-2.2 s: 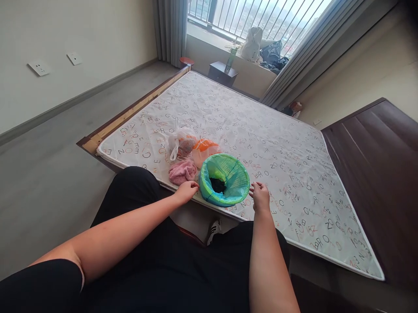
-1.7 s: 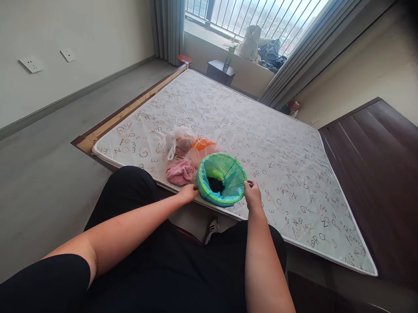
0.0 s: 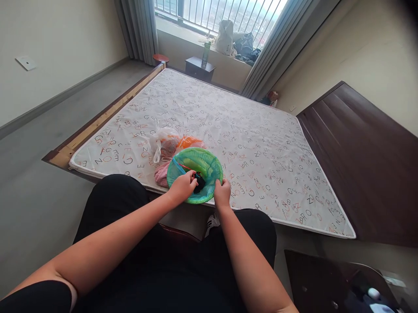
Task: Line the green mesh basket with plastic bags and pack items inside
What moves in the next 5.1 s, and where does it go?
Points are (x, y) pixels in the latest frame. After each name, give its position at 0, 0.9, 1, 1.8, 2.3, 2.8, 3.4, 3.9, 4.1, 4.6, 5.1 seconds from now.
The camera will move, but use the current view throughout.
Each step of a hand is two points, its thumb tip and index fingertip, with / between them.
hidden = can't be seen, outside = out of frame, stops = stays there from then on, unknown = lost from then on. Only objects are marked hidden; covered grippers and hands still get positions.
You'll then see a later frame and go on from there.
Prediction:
blue drawstring trash bag: (195, 176) (194, 170) (194, 170) (196, 173) (203, 172) (206, 169) (207, 167) (201, 173) (203, 174) stops
left hand: (195, 180)/(198, 174) (173, 154)/(171, 138) (173, 155)/(171, 139) (173, 157)/(166, 143) (172, 156)/(165, 143) (172, 154)/(174, 146) (212, 185)/(211, 180) (205, 175)/(203, 175) (192, 162)/(191, 162) (194, 160)/(191, 161) (168, 143)/(169, 151)
right hand: (218, 180)/(217, 183) (224, 172)/(219, 173) (221, 172)/(217, 174) (214, 175)/(215, 173) (230, 171)/(232, 170) (247, 170)/(247, 167) (227, 170)/(230, 164) (212, 179)/(214, 168) (222, 177)/(219, 171) (218, 176)/(222, 160) (259, 164)/(252, 166)

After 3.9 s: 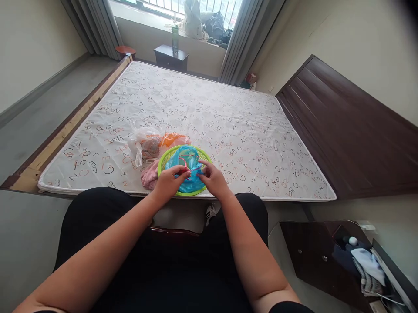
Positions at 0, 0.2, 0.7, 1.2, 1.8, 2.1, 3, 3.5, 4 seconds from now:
left hand: (189, 172)/(188, 172) (174, 161)/(173, 161) (174, 159)/(172, 160) (142, 145)/(146, 153) (137, 138)/(138, 133) (145, 132)/(136, 120) (196, 153)/(187, 152) (201, 159)/(198, 159) (200, 159)/(198, 161)
right hand: (198, 174)/(199, 162) (209, 170)/(206, 164) (203, 170)/(205, 153) (241, 150)/(235, 154) (244, 158)/(234, 161) (254, 142)/(248, 147) (200, 144)/(210, 146) (191, 147)/(195, 152) (197, 151)/(194, 148)

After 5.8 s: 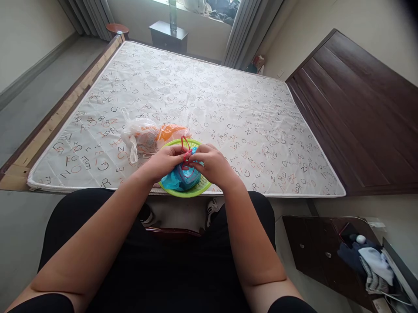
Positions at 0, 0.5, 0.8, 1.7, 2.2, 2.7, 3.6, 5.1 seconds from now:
blue drawstring trash bag: (181, 177) (189, 178) (190, 176) (183, 169) (181, 168) (183, 170) (179, 161) (99, 146)
left hand: (195, 155)/(193, 158) (198, 173)/(198, 176) (194, 167)/(197, 169) (182, 151)/(178, 153) (172, 142)/(170, 146) (174, 149)/(171, 154) (171, 137)/(169, 132) (158, 169)/(157, 165)
right hand: (190, 163)/(187, 165) (199, 155)/(192, 154) (195, 158)/(191, 158) (225, 142)/(226, 141) (224, 145)/(227, 143) (220, 150)/(221, 150) (220, 140)/(217, 137) (205, 160)/(208, 148)

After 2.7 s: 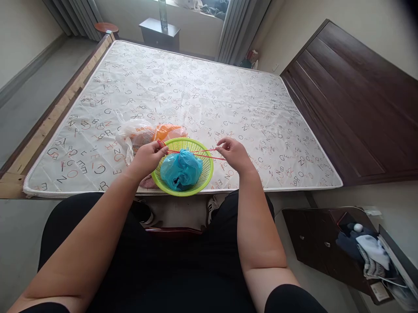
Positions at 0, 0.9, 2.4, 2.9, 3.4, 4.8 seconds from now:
green mesh basket: (183, 167) (183, 167) (183, 168) (183, 166) (182, 170) (191, 187)
blue drawstring trash bag: (181, 170) (176, 161) (94, 149) stops
pink cloth: (148, 182) (148, 182) (148, 182) (154, 169) (167, 145) (174, 194)
left hand: (169, 149)/(167, 154) (165, 137)/(163, 132) (155, 170)/(154, 165) unknown
right hand: (216, 148)/(217, 147) (215, 137)/(212, 135) (202, 158)/(204, 146) (203, 160)/(206, 145) (198, 165)/(201, 146) (179, 189)/(176, 188)

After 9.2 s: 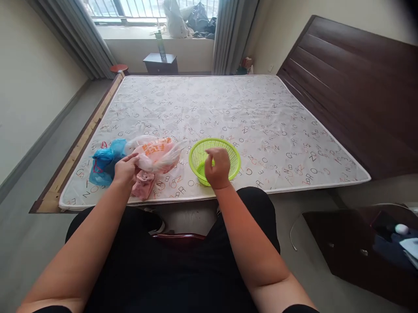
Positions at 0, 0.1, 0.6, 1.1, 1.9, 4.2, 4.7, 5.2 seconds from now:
white plastic bag with orange print: (159, 155) (156, 157) (155, 189) (152, 187) (148, 174) (174, 206) stops
red plastic bag: hidden hidden (163, 197) (151, 194) (153, 185) (168, 163) (168, 176) (169, 172)
left hand: (142, 158)/(140, 154) (137, 161)/(135, 157) (147, 176)/(146, 169) unknown
right hand: (206, 158)/(201, 153) (189, 167)/(183, 162) (167, 186)/(166, 187) (178, 171)/(181, 173) (174, 174)/(169, 166) (178, 163)/(182, 165) (180, 166)/(183, 164) (178, 168)/(180, 168)

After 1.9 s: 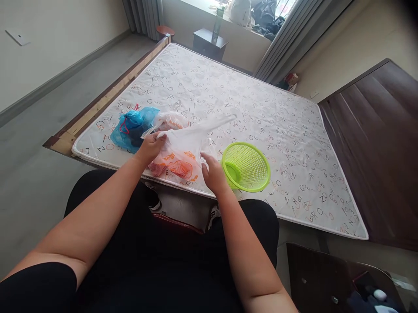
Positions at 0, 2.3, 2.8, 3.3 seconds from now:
white plastic bag with orange print: (182, 155) (186, 193) stops
red plastic bag: (178, 167) (197, 150) (189, 162) (192, 159)
left hand: (167, 134)/(168, 140) (175, 182)/(179, 176) unknown
right hand: (204, 164)/(200, 155) (208, 155)/(210, 157) (207, 157)/(208, 157) (204, 159)/(204, 159)

